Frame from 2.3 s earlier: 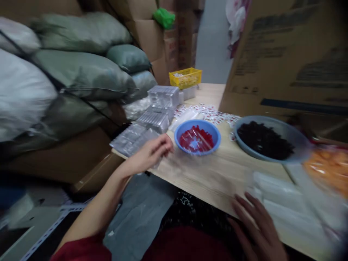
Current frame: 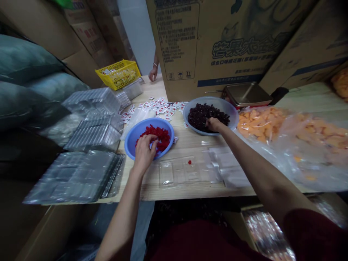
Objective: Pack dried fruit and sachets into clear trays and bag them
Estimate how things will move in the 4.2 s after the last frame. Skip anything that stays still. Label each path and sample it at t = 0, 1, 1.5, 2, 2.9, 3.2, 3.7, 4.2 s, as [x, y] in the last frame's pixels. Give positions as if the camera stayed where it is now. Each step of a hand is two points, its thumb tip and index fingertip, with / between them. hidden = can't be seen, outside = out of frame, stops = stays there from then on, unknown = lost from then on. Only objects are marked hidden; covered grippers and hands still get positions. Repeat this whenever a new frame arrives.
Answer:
left hand: [158, 142]/[159, 139] [160, 146]/[160, 145] [160, 141]/[160, 142] [157, 145]/[158, 142] [193, 174]/[193, 172] [185, 169]/[188, 167] [157, 149]/[159, 146] [155, 143]/[159, 142]
right hand: [209, 127]/[206, 127] [193, 162]/[190, 161] [213, 126]/[212, 125] unknown

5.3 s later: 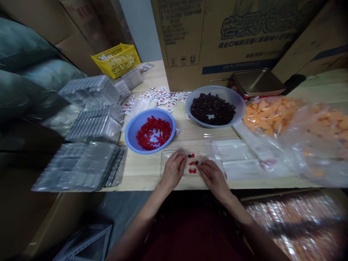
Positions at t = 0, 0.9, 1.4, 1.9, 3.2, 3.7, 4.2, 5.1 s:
white and red sachet: hidden [186, 145] [181, 157] stops
white and red sachet: hidden hidden [191, 159] [177, 167] [187, 174] [188, 172] [196, 176] hidden
left hand: [186, 160]/[190, 155] [181, 148]/[186, 140] [177, 158]/[179, 151] [180, 171]/[180, 161] [178, 178]/[177, 171] [183, 178]/[184, 173] [195, 177]/[194, 170] [201, 185]/[201, 171]
right hand: [201, 170]/[196, 170] [191, 130]/[188, 130] [193, 156]/[193, 155] [181, 165]/[179, 164] [331, 166]/[322, 161] [306, 142]/[311, 142] unknown

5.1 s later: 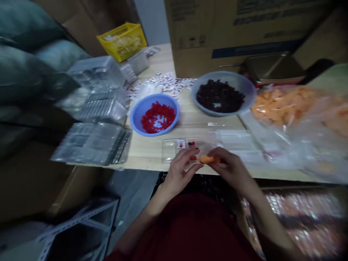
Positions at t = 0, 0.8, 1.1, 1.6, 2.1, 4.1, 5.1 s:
stack of clear plastic lids: [108, 144] [108, 144] [108, 144] [108, 144] [108, 144] [115, 148] [93, 154]
orange dried mango slices: [207, 159] [167, 154] [170, 151] [172, 152] [168, 151] stops
left hand: [199, 165]/[200, 153] [156, 150]/[157, 146] [165, 158]/[168, 151] [168, 152]/[169, 145] [149, 152]/[149, 142] [102, 160]/[109, 156] [90, 156]/[92, 148]
right hand: [213, 163]/[213, 161] [168, 158]/[160, 149] [173, 157]/[167, 156] [173, 150]/[167, 147] [192, 148]/[188, 148] [118, 148]/[124, 138] [127, 174]/[133, 171]

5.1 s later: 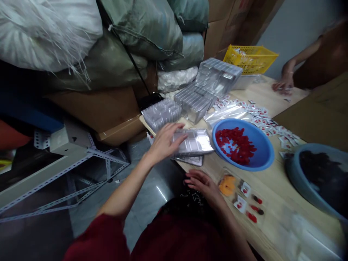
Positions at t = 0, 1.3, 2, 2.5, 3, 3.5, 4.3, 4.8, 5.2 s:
clear tray lid: hidden [184, 130] [188, 131] [197, 131] [196, 134] [198, 135] [198, 139] [199, 140] [201, 139]
stack of clear plastic lids: [191, 142] [180, 131] stops
left hand: [187, 140]/[185, 132] [187, 137]/[183, 139] [184, 125]/[184, 127] [209, 143]/[205, 145] [203, 143]/[199, 146] [205, 146]/[202, 149] [198, 158]/[194, 159] stops
right hand: [194, 177]/[192, 174] [203, 181]/[198, 175] [225, 188]/[219, 181] [212, 129]/[202, 125] [216, 131]/[199, 128] [217, 132]/[199, 129] [219, 133]/[201, 130] [223, 134]/[203, 130] [223, 135]/[203, 130]

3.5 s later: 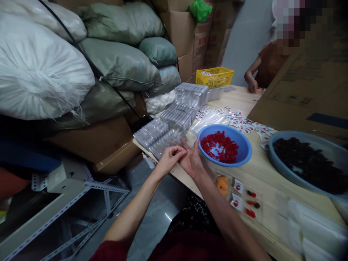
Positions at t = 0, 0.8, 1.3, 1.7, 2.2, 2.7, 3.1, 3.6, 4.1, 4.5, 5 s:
clear compartment tray: [238, 195] [238, 195] [238, 195] [238, 195] [238, 195] [238, 195] [238, 195] [238, 195] [238, 195] [238, 195] [258, 216]
clear tray lid: [181, 144] [181, 148] [183, 149] [184, 147] [181, 148] [174, 139] [170, 142] [237, 185] [238, 191] [237, 194] [257, 214]
dark dried fruit piece: [257, 205] [257, 205] [257, 205] [257, 205] [257, 205] [257, 205] [257, 205] [257, 205] [257, 205] [258, 207] [262, 200]
red dried fruit piece: [250, 213] [250, 213] [250, 213] [250, 213] [250, 213] [250, 213] [250, 213] [250, 213] [250, 213] [249, 213] [276, 233]
white and red sachet: [238, 186] [238, 186] [238, 186] [238, 186] [238, 186] [238, 186] [238, 186] [238, 186] [238, 186] [238, 188] [255, 203]
white and red sachet: [237, 202] [237, 202] [237, 202] [237, 202] [237, 202] [237, 202] [237, 202] [237, 202] [237, 202] [236, 203] [257, 224]
orange dried mango slices: [222, 186] [222, 186] [222, 186] [222, 186] [222, 186] [222, 186] [222, 186] [222, 186] [222, 186] [223, 186] [238, 203]
left hand: [187, 152]/[187, 156] [183, 163]/[182, 166] [183, 163]/[182, 166] [184, 164]/[183, 167] [181, 162]/[181, 165] [165, 144]/[166, 144] [159, 140]/[162, 138] [214, 179]/[210, 168] [216, 179]/[215, 170] [220, 186]/[216, 178] [244, 209]/[242, 198]
right hand: [196, 138]/[181, 139] [198, 139]/[183, 139] [200, 139]/[185, 139] [201, 140]/[184, 140] [198, 139]/[184, 140] [177, 145]/[183, 138] [178, 148]/[187, 135] [267, 196]/[264, 196] [264, 204]/[265, 197] [260, 208]/[263, 199] [293, 230]/[280, 212]

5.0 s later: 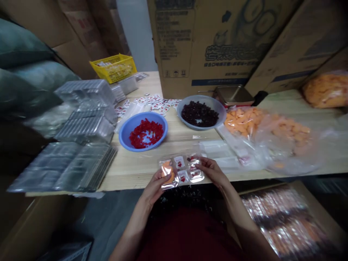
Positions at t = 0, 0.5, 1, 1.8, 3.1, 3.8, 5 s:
clear compartment tray: [182, 171] [174, 159] [174, 159] [180, 156] [202, 169] [205, 171] [200, 162]
clear tray lid: [182, 170] [174, 159] [174, 158] [180, 155] [202, 168] [205, 170] [200, 162]
red dried fruit piece: [183, 152] [182, 147] [181, 146] [187, 143] hidden hidden [208, 152]
dark dried fruit piece: [180, 153] [179, 148] [178, 147] [184, 145] hidden hidden [205, 152]
red dried fruit piece: [184, 159] [184, 153] [183, 153] [189, 151] hidden hidden [211, 160]
dark dried fruit piece: [187, 157] [187, 150] [186, 150] [193, 147] hidden hidden [215, 157]
red dried fruit piece: [195, 173] [188, 159] [188, 159] [194, 155] hidden hidden [215, 167]
white and red sachet: [179, 163] [171, 153] [171, 154] [177, 151] [203, 163] [205, 164] [198, 156]
white and red sachet: [183, 177] [177, 163] [178, 164] [185, 161] [209, 177] [212, 178] [205, 169]
orange dried mango slices: [167, 173] [164, 165] [163, 166] [171, 163] [192, 172] [195, 174] [187, 166]
left hand: [172, 174]/[173, 166] [167, 166]/[166, 159] [167, 167]/[166, 159] [175, 163]/[172, 155] [199, 175]/[196, 170] [201, 174]/[199, 169] [193, 167]/[189, 160]
right hand: [197, 165]/[194, 158] [215, 165]/[217, 161] [217, 164]/[215, 165] [209, 156]/[214, 160] [216, 156]/[216, 159] [215, 163]/[214, 165] [228, 160]/[227, 161]

